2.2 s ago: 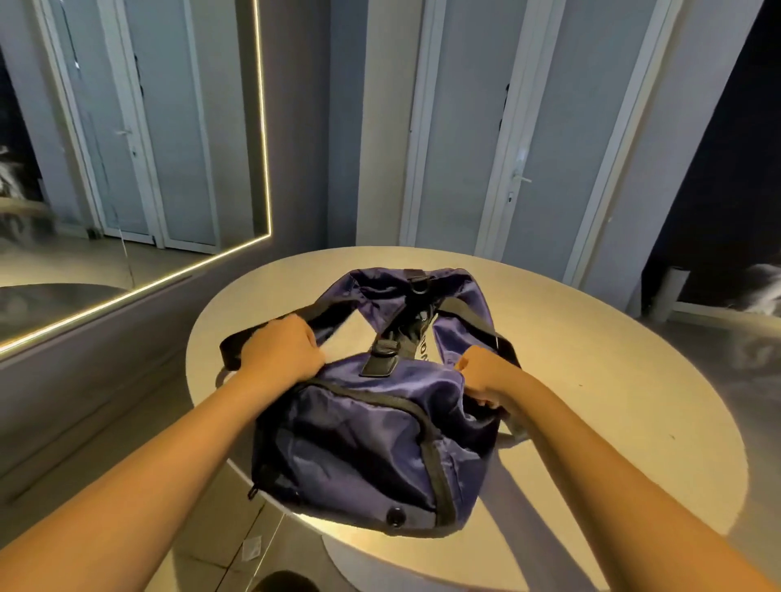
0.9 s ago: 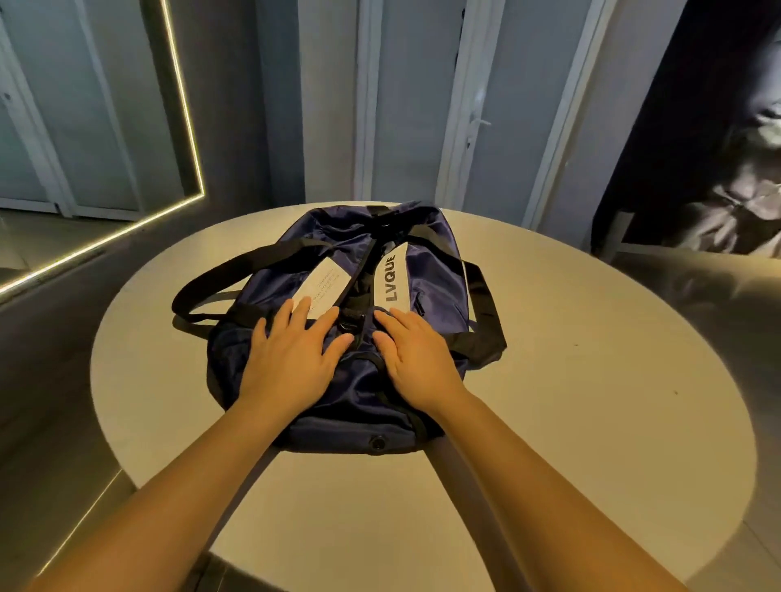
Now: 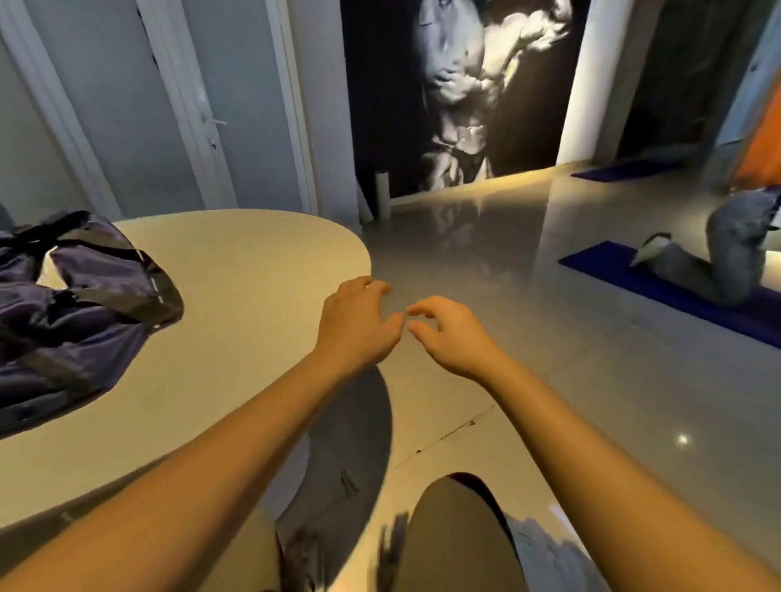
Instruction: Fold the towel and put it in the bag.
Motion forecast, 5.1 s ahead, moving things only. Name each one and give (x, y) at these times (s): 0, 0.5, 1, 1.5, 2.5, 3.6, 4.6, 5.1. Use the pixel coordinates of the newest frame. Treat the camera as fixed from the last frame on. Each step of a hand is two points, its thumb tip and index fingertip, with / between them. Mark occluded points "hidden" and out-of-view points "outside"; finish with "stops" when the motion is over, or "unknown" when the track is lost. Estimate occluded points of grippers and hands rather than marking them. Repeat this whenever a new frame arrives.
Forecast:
crumpled bunch of grey towels: hidden (549, 578) (549, 578) (529, 579) (503, 546) (447, 368) outside (156, 279)
left hand: (401, 309)/(386, 286) (557, 381)/(547, 364) (535, 495)/(524, 482) (534, 549)/(505, 520) (489, 510)/(469, 512) (448, 346)/(419, 346) outside (169, 292)/(145, 267)
right hand: (410, 322)/(408, 310) (578, 387)/(574, 383) (583, 533)/(585, 536) (551, 543)/(579, 577) (531, 506)/(550, 530) (451, 346)/(467, 344) outside/(161, 6) (201, 238)/(232, 228)

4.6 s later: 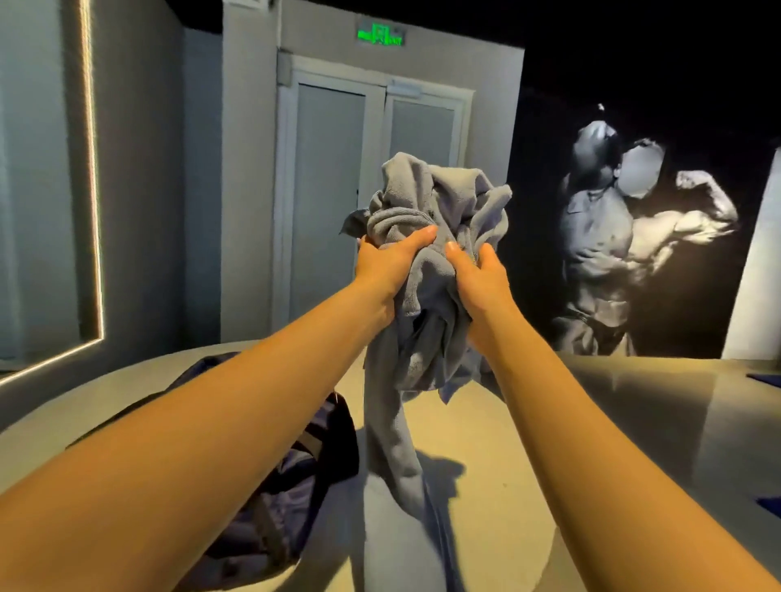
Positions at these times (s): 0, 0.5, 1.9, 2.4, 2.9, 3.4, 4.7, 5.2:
crumpled bunch of grey towels: (427, 275) (395, 473) (402, 460) (429, 479) stops
grey Yoga Fitness towel: hidden hidden (361, 429) (381, 388) (354, 388) (340, 434) (358, 549) (346, 548)
left hand: (441, 229)/(401, 232) (372, 464)/(353, 424) (355, 366)/(354, 373) (363, 311)/(354, 323) (282, 344)/(275, 356) (339, 327)/(337, 312) outside (268, 583)/(274, 583)
right hand: (441, 238)/(462, 240) (415, 416)/(435, 405) (424, 423)/(428, 412) (395, 308)/(399, 322) (423, 266)/(425, 279) (356, 309)/(363, 313) (509, 526)/(503, 533) (443, 512)/(480, 529)

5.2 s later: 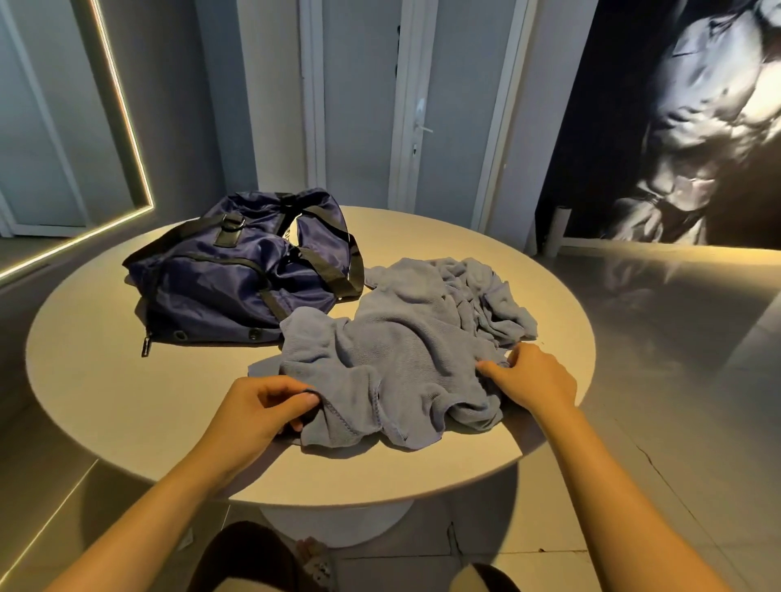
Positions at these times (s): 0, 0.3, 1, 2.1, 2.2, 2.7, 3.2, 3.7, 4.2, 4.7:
grey Yoga Fitness towel: (384, 378) (382, 375) (361, 370) (367, 369) (369, 369) (389, 385) (396, 390) (414, 402) stops
left hand: (314, 395)/(320, 397) (308, 397)/(319, 400) (330, 383)/(336, 382) (421, 382)/(414, 381) (424, 384)/(412, 386) (406, 399)/(388, 399) (273, 397)/(276, 401) (327, 353)/(332, 362) (359, 376)/(374, 374) (361, 379)/(373, 378)
right hand: (479, 359)/(514, 375) (511, 362)/(515, 376) (384, 347)/(379, 357) (434, 381)/(418, 367) (434, 385)/(416, 372) (450, 380)/(436, 388) (502, 371)/(488, 373) (549, 388)/(545, 394) (516, 376)/(510, 397) (481, 355)/(506, 363)

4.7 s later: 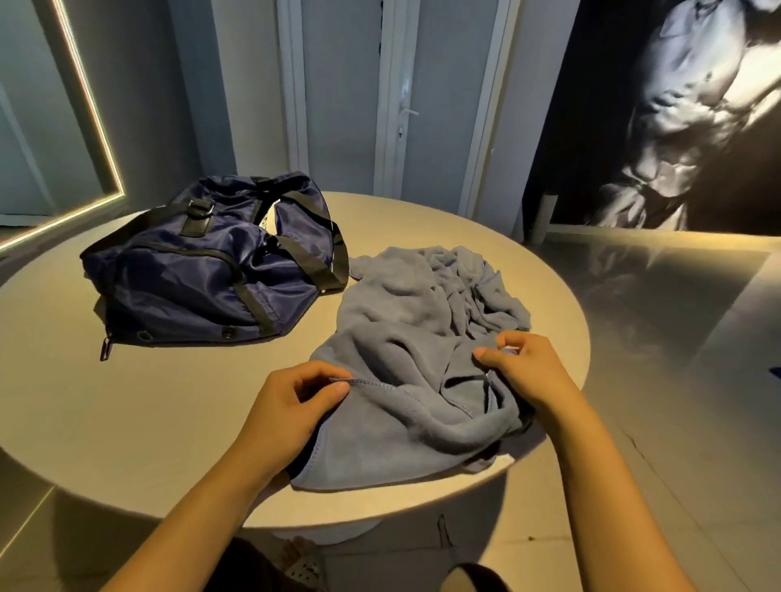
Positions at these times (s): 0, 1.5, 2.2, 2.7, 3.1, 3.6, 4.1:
grey Yoga Fitness towel: (403, 409) (385, 459) (392, 442) (387, 408) (369, 380) (340, 272) (349, 333)
left hand: (345, 382)/(358, 381) (359, 411)/(363, 406) (344, 408)/(351, 390) (269, 352)/(269, 355) (224, 301)/(225, 292) (30, 15)/(43, 18) outside
right hand: (475, 351)/(502, 360) (390, 411)/(394, 416) (451, 343)/(430, 357) (515, 358)/(487, 342) (510, 319)/(509, 308) (589, 78)/(583, 65) (580, 64)/(567, 64)

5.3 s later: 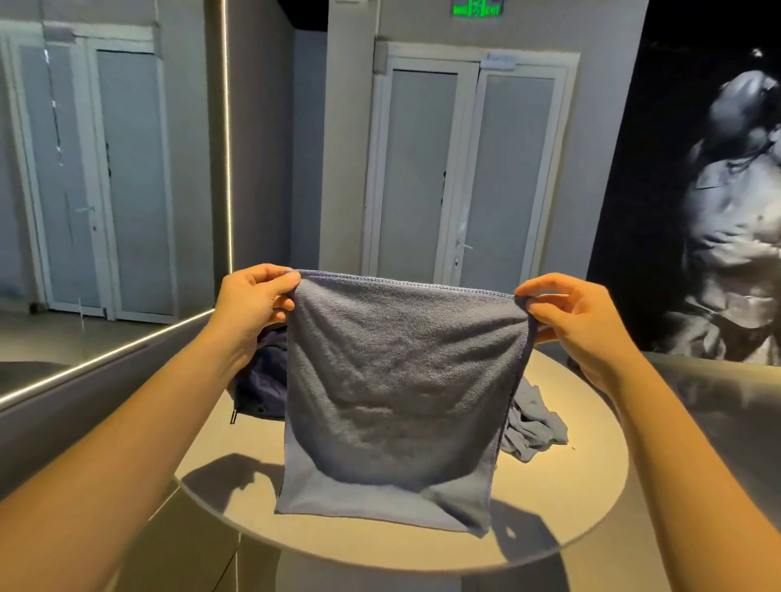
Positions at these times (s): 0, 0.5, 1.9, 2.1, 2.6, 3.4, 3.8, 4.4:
grey Yoga Fitness towel: (400, 397) (379, 402) (405, 463) (404, 460) (402, 471) (400, 442) (402, 467) (401, 480)
left hand: (297, 274)/(299, 275) (276, 245)/(281, 246) (314, 321)/(308, 322) (322, 348)/(320, 353) (335, 366)/(334, 367) (324, 371)/(324, 370) (313, 461)/(314, 464) (301, 503)/(301, 503)
right hand: (529, 302)/(514, 296) (521, 304)/(503, 304) (523, 340)/(511, 339) (504, 357)/(495, 354) (484, 378)/(469, 384) (491, 378)/(481, 376) (504, 467)/(493, 469) (497, 505)/(490, 505)

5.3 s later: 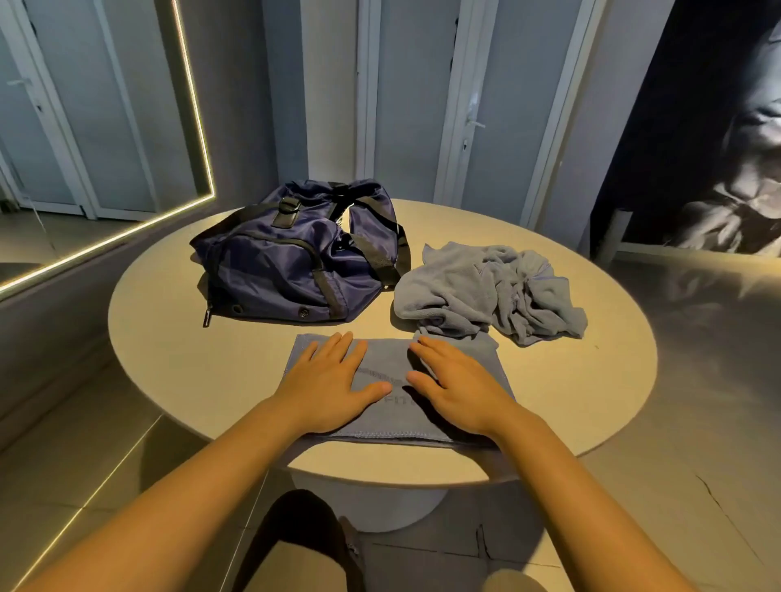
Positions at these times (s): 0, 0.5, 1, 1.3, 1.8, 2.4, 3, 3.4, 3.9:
grey Yoga Fitness towel: (397, 388) (397, 388) (424, 403) (426, 405) (419, 352) (420, 230) (402, 399) (403, 365) (407, 369)
left hand: (389, 381)/(365, 333) (360, 355)/(344, 350) (484, 372)/(469, 349) (485, 378)/(470, 354) (443, 263)/(432, 268) (367, 146)/(367, 153) (340, 394)/(340, 390) (361, 315)/(354, 333) (363, 323)/(349, 317)
right hand: (409, 372)/(411, 341) (473, 378)/(482, 353) (494, 390)/(497, 351) (488, 382)/(505, 349) (494, 353)/(481, 336) (491, 155)/(477, 156) (465, 400)/(452, 399) (445, 318)/(463, 347) (446, 336)/(468, 353)

